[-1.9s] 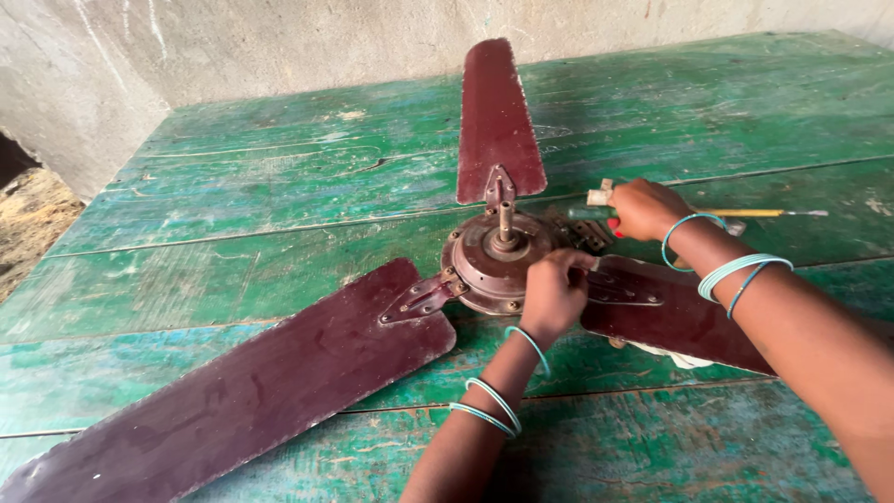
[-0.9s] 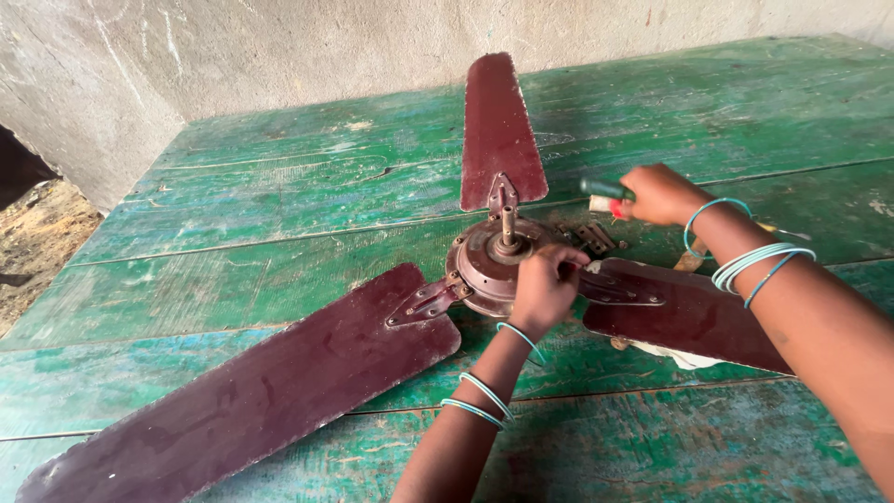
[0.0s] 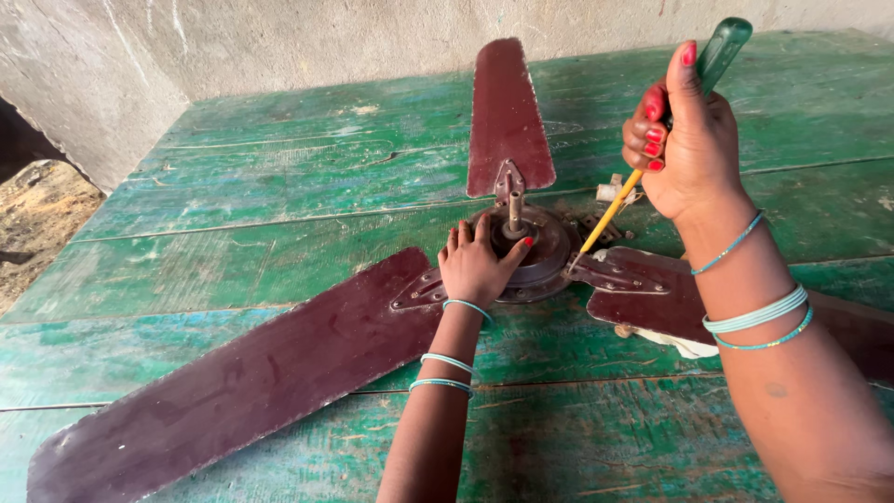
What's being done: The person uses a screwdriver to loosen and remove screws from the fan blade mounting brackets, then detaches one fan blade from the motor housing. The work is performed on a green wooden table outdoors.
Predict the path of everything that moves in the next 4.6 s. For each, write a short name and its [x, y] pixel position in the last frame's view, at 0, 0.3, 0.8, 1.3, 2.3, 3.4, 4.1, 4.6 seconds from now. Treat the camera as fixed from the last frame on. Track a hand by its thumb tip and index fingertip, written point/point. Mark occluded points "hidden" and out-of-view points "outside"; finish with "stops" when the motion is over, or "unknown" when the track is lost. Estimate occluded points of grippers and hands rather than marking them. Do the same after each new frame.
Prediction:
green-handled screwdriver with yellow shaft: [654, 151] [652, 152] [654, 149] [621, 132] [626, 128] [622, 139] [621, 139] [615, 134]
left hand: [527, 244]/[481, 209] [534, 239]/[481, 210] [548, 230]/[493, 214] [545, 232]/[487, 211] [539, 232]/[487, 219] [531, 231]/[481, 218] [533, 230]/[482, 218] [539, 230]/[488, 213]
right hand: [695, 54]/[664, 121] [687, 61]/[669, 124] [687, 62]/[666, 122] [629, 55]/[627, 108] [632, 65]/[628, 114] [624, 76]/[616, 117] [628, 68]/[616, 114] [619, 69]/[611, 110]

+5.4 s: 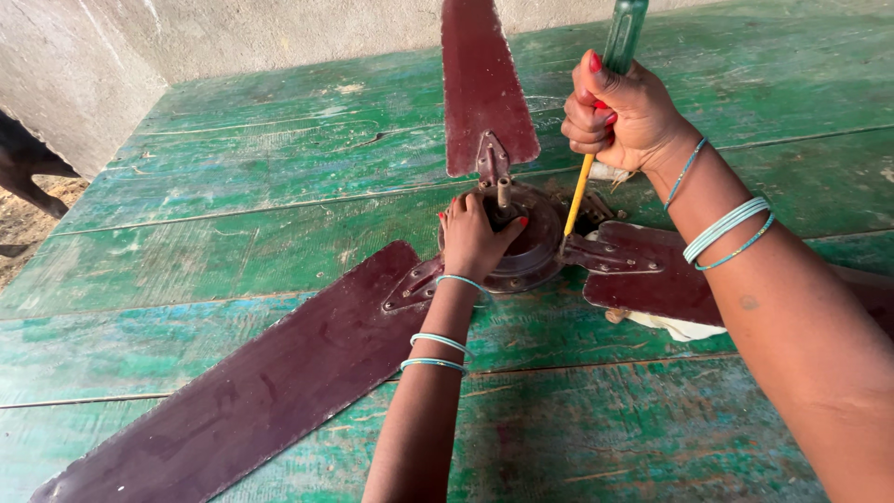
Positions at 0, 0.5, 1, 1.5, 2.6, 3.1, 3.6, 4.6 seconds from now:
green-handled screwdriver with yellow shaft: [599, 119] [610, 107] [597, 104] [605, 107] [556, 109] [560, 111] [613, 108] [606, 108]
left hand: [523, 221]/[486, 192] [578, 204]/[581, 197] [577, 209]/[577, 199] [514, 201]/[503, 196] [519, 208]/[500, 202] [510, 202]/[488, 197] [514, 206]/[497, 202] [516, 213]/[499, 208]
right hand: [596, 61]/[602, 105] [593, 46]/[598, 84] outside/[597, 4] outside/[625, 14] outside/[542, 46] outside/[550, 47] outside/[635, 29] outside/[665, 37]

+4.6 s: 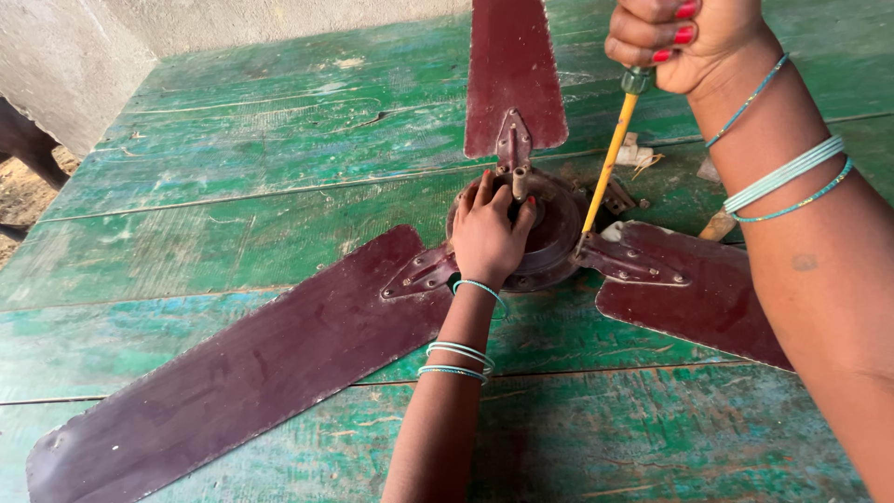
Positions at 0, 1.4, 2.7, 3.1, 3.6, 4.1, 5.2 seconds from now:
green-handled screwdriver with yellow shaft: [633, 92] [643, 114] [536, 125] [572, 107] [586, 118] [649, 111] [646, 110]
right hand: outside/[702, 12] outside/[675, 41] [503, 14]/[522, 53] outside/[554, 19] outside/[583, 30] outside/[704, 31] outside/[708, 34]

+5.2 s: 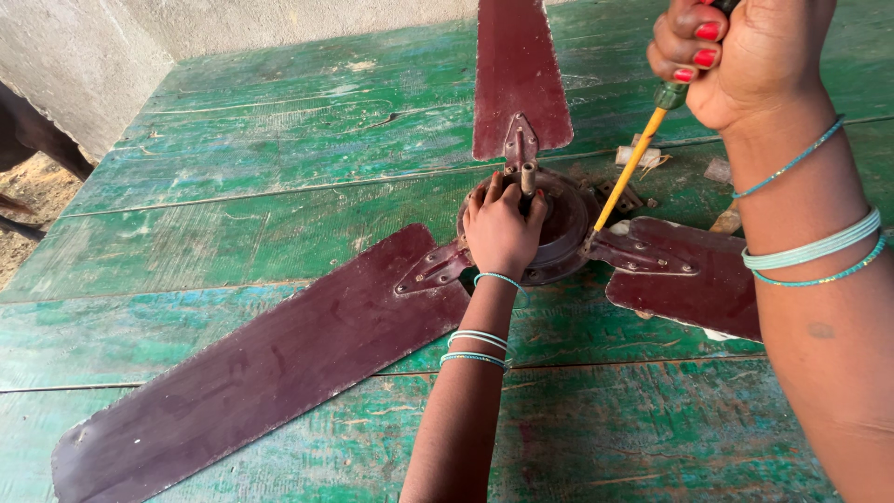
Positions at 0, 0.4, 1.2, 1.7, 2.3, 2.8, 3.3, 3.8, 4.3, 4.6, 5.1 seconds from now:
green-handled screwdriver with yellow shaft: [662, 105] [659, 99] [616, 99] [641, 104] [633, 91] [632, 99] [603, 131] [606, 139] [615, 144] [605, 147] [611, 127]
right hand: outside/[725, 29] outside/[730, 32] outside/[643, 31] outside/[668, 32] outside outside/[666, 1] outside/[654, 39] [618, 11]/[662, 61] [633, 0]/[644, 46] outside/[623, 55] outside/[627, 36]

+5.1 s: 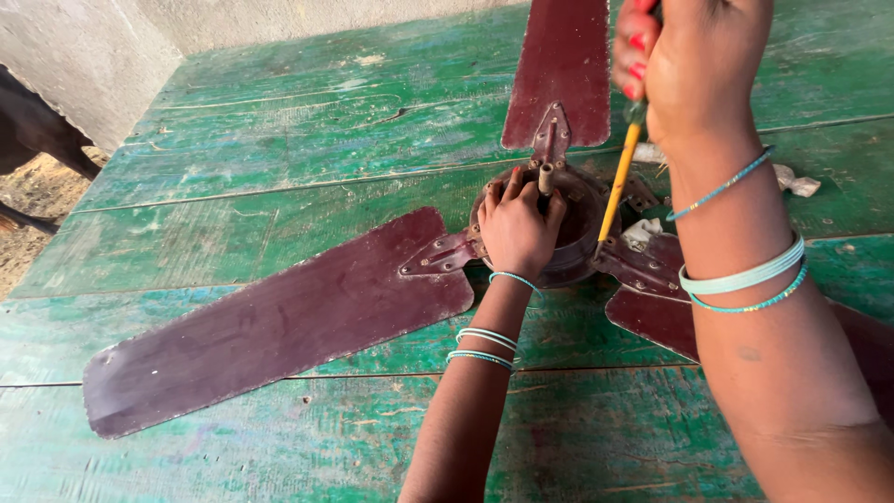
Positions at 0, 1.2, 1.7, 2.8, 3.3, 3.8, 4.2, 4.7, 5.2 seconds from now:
green-handled screwdriver with yellow shaft: [636, 120] hidden [592, 103] [636, 102] [653, 96] [641, 90] [631, 85] [619, 100] [593, 114]
left hand: [557, 198]/[540, 191] [555, 202]/[541, 195] [554, 199]/[538, 191] [576, 234]/[540, 181] [580, 248]/[536, 174] [730, 387]/[739, 270] [721, 355]/[766, 300] [724, 357]/[754, 308] [729, 366]/[758, 277]

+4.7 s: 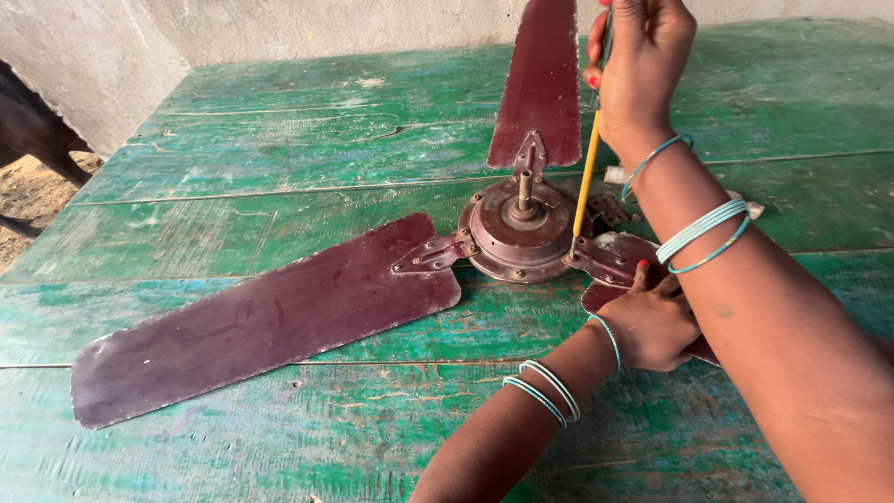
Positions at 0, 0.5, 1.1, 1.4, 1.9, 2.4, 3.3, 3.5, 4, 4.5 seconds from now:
green-handled screwdriver with yellow shaft: [598, 112] [574, 120] [597, 130] [619, 112] [603, 119] [607, 118] [609, 106] [618, 106] [621, 103] [611, 109]
left hand: [684, 358]/[712, 314] [688, 366]/[716, 285] [672, 362]/[705, 285] stops
right hand: outside/[606, 18] outside/[557, 33] outside/[609, 41] outside/[648, 2] outside/[611, 33] outside/[619, 20] outside/[640, 2] outside outside/[645, 1] [636, 2]/[628, 6]

